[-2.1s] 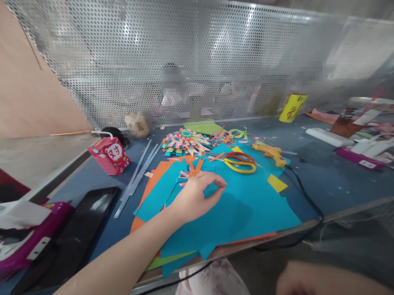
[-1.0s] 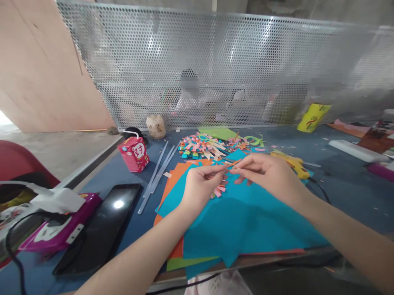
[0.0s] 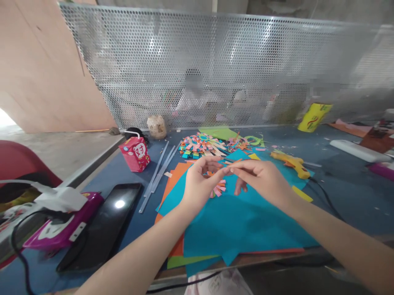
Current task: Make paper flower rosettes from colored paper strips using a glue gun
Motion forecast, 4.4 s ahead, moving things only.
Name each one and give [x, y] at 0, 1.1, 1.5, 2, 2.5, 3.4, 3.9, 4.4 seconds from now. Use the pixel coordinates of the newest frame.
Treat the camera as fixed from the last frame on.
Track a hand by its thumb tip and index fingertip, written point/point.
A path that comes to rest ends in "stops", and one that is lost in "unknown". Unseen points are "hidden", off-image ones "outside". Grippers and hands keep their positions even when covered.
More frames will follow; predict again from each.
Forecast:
left hand: [228, 168]/[220, 160] [233, 173]/[231, 165] [236, 175]/[233, 162] [226, 170]/[231, 161] [234, 201]/[242, 201] outside outside [280, 215]/[285, 211]
right hand: [232, 168]/[224, 172] [240, 173]/[231, 176] [238, 173]/[237, 173] [246, 174]/[233, 178] [275, 159]/[269, 147] [310, 158]/[283, 156] [282, 190]/[265, 181] [276, 185]/[265, 177]

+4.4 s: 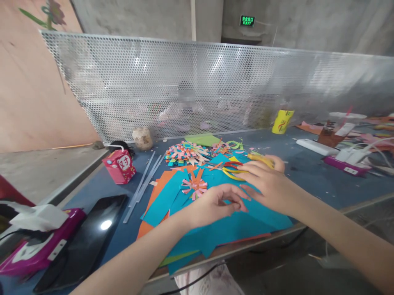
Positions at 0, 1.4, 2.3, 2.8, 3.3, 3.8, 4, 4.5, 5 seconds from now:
pink and orange paper rosette: [195, 188] [204, 168] [191, 160] [188, 161] stops
yellow hot glue gun: [262, 159] [262, 159] [261, 159] [259, 159] [238, 133] [218, 154] [216, 160] stops
left hand: [243, 206]/[248, 202] [180, 157]/[188, 173] [192, 169]/[186, 166] [194, 169]/[183, 167] [187, 162]/[185, 165] [184, 164]/[184, 164] stops
right hand: [244, 182]/[236, 176] [216, 165]/[211, 166] [256, 158]/[271, 168] [251, 160]/[259, 163] [238, 144]/[243, 144] [222, 164]/[227, 161] [219, 167]/[224, 166] stops

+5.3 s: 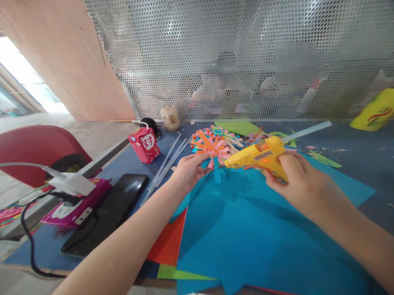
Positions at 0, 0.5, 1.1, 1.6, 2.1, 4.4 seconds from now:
pink and orange paper rosette: [214, 151] [215, 152] [216, 153] [215, 152] [218, 155] [262, 179]
yellow hot glue gun: [261, 154] [259, 154] [260, 152] [278, 139] [315, 155] [355, 151]
right hand: [267, 169]/[276, 168] [268, 169]/[273, 165] [271, 166]/[273, 161] [280, 155]/[291, 147] [313, 148]/[321, 154] [300, 201]/[277, 187]

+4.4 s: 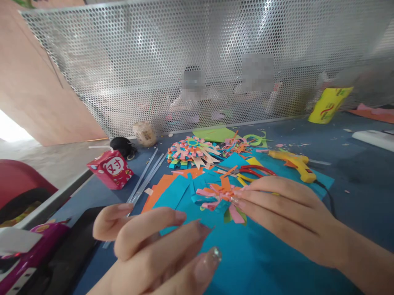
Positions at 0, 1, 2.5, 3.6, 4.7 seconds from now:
pink and orange paper rosette: [223, 199] [228, 201] [229, 203] [230, 203] [219, 225]
right hand: [258, 219]/[237, 207] [267, 237]/[240, 224] [264, 240]/[238, 224] [259, 239]/[237, 224] [226, 209]/[231, 214]

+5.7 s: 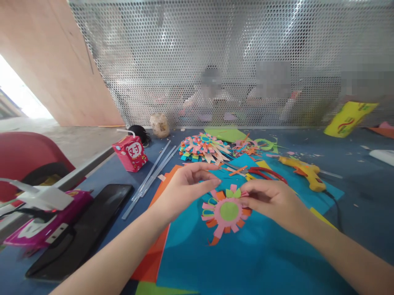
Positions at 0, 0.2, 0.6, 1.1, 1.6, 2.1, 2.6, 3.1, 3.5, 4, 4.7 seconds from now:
pink and orange paper rosette: [228, 211] [228, 211] [229, 210] [238, 179] [236, 183] [235, 184] [235, 184] [235, 185] [235, 184] [235, 186] [236, 196]
left hand: [221, 179]/[220, 170] [222, 179]/[223, 173] [220, 176]/[218, 165] [221, 180]/[224, 174] [225, 191]/[222, 177] [226, 190]/[223, 178] [227, 191]/[222, 176] [226, 189]/[222, 177] [226, 191]/[221, 176] [227, 191]/[222, 177] [210, 163]/[212, 174]
right hand: [237, 198]/[241, 203] [237, 198]/[241, 204] [238, 195]/[241, 201] [253, 202]/[243, 195] [252, 211]/[241, 201] [252, 216]/[240, 204] [250, 216]/[240, 204] [250, 217]/[239, 204] [249, 217]/[239, 203] [248, 218]/[237, 204] [245, 184]/[249, 188]

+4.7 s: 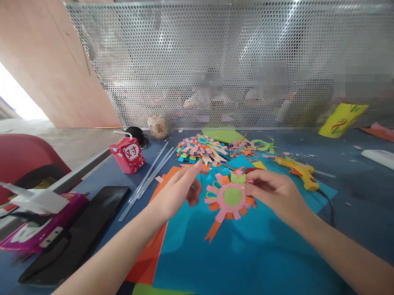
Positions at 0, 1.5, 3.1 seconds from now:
pink and orange paper rosette: [232, 197] [228, 218] hidden
left hand: [206, 165]/[209, 175] [218, 182]/[219, 179] unknown
right hand: [241, 185]/[245, 189] [232, 203]/[237, 205] [206, 175]/[208, 177]

